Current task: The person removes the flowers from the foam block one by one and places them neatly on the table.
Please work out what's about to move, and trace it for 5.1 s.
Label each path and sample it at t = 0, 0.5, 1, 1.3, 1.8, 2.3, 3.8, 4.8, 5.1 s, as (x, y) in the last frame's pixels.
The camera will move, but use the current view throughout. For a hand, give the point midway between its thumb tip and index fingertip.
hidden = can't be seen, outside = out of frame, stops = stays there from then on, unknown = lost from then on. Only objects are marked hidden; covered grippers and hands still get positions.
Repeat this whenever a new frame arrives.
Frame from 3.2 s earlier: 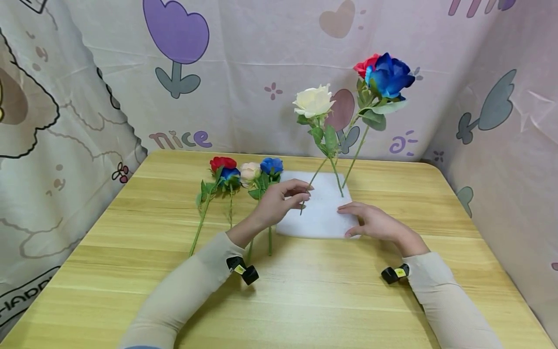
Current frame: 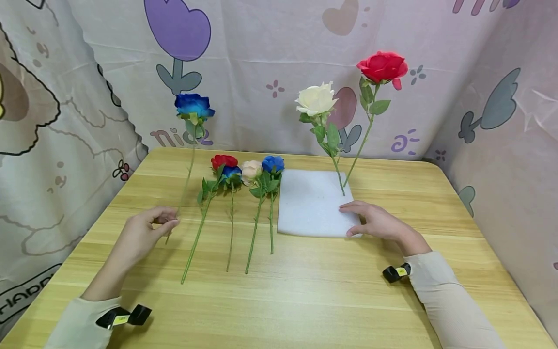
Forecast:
blue rose with light-edged petals: (194, 153) (184, 169) (189, 188) (193, 195) (199, 204) stops
left hand: (169, 218) (162, 228) (161, 246) (162, 251) (172, 251) (176, 251) (198, 220) (248, 192) (260, 187)

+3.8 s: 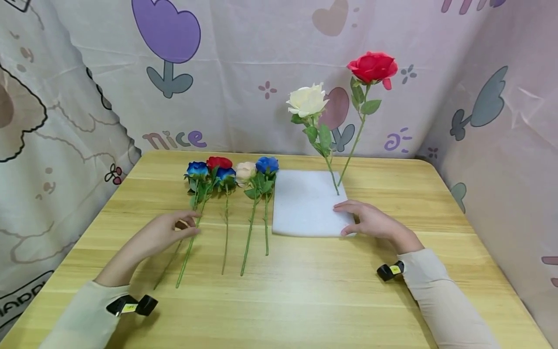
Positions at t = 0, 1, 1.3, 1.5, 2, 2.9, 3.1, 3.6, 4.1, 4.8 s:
white rose: (318, 138) (318, 138) (318, 138) (318, 138) (318, 138) (318, 138) (318, 138) (318, 138) (326, 135) (357, 133)
left hand: (192, 224) (242, 193) (253, 189) (260, 186) (273, 181) (307, 178) (313, 179) (327, 182) (334, 180) (343, 185)

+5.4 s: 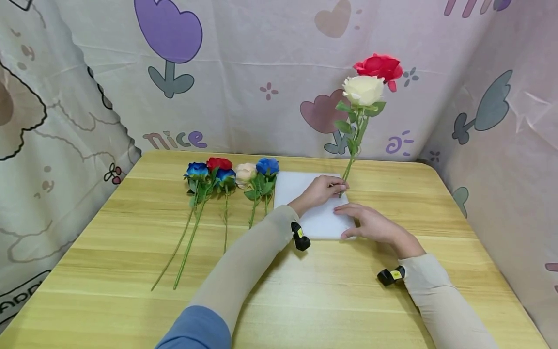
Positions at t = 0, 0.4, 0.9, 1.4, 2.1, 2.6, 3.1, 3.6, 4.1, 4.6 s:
white rose: (357, 133) (355, 130) (348, 120) (345, 119) (328, 114) (320, 113) (301, 115) (283, 117) (264, 124) (239, 130)
left hand: (343, 188) (343, 187) (342, 181) (335, 179) (318, 176) (307, 175) (289, 176) (269, 178) (248, 185) (226, 192)

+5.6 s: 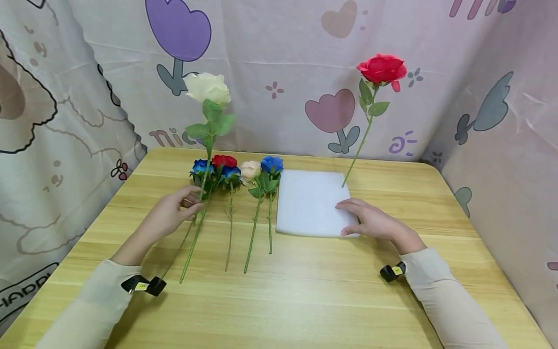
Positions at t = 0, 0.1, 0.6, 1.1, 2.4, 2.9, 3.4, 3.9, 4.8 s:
white rose: (210, 143) (206, 146) (186, 156) (173, 170) (173, 210) (179, 213) (182, 204) stops
left hand: (194, 198) (189, 199) (167, 206) (151, 218) (141, 251) (149, 249) (149, 249) (150, 237) (173, 217)

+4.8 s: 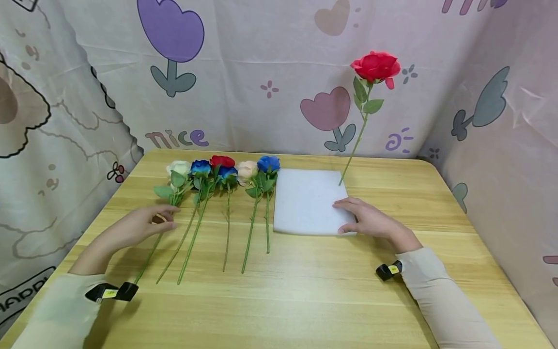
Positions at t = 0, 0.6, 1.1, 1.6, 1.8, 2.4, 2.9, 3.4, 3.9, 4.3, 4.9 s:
left hand: (169, 218) (195, 205) (220, 195) (242, 186) (252, 182) (282, 175) (298, 169) (315, 168) (326, 169) (334, 169) (343, 171)

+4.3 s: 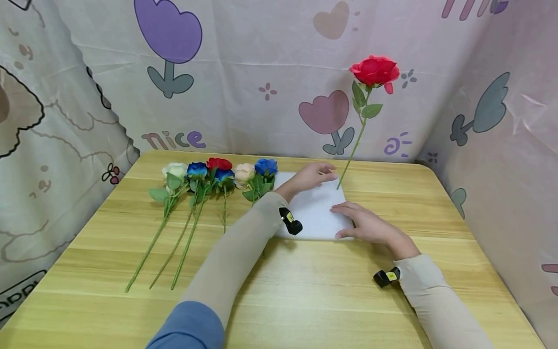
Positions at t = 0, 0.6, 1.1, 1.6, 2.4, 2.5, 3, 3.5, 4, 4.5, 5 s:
large red rose: (365, 118) (365, 118) (366, 119) (360, 121) (361, 118) (361, 117) (364, 118) (360, 117) (358, 115) (356, 111) (360, 100)
left hand: (332, 173) (341, 175) (342, 174) (342, 177) (341, 175) (341, 175) (342, 176) (342, 175) (341, 174) (341, 171) (342, 164)

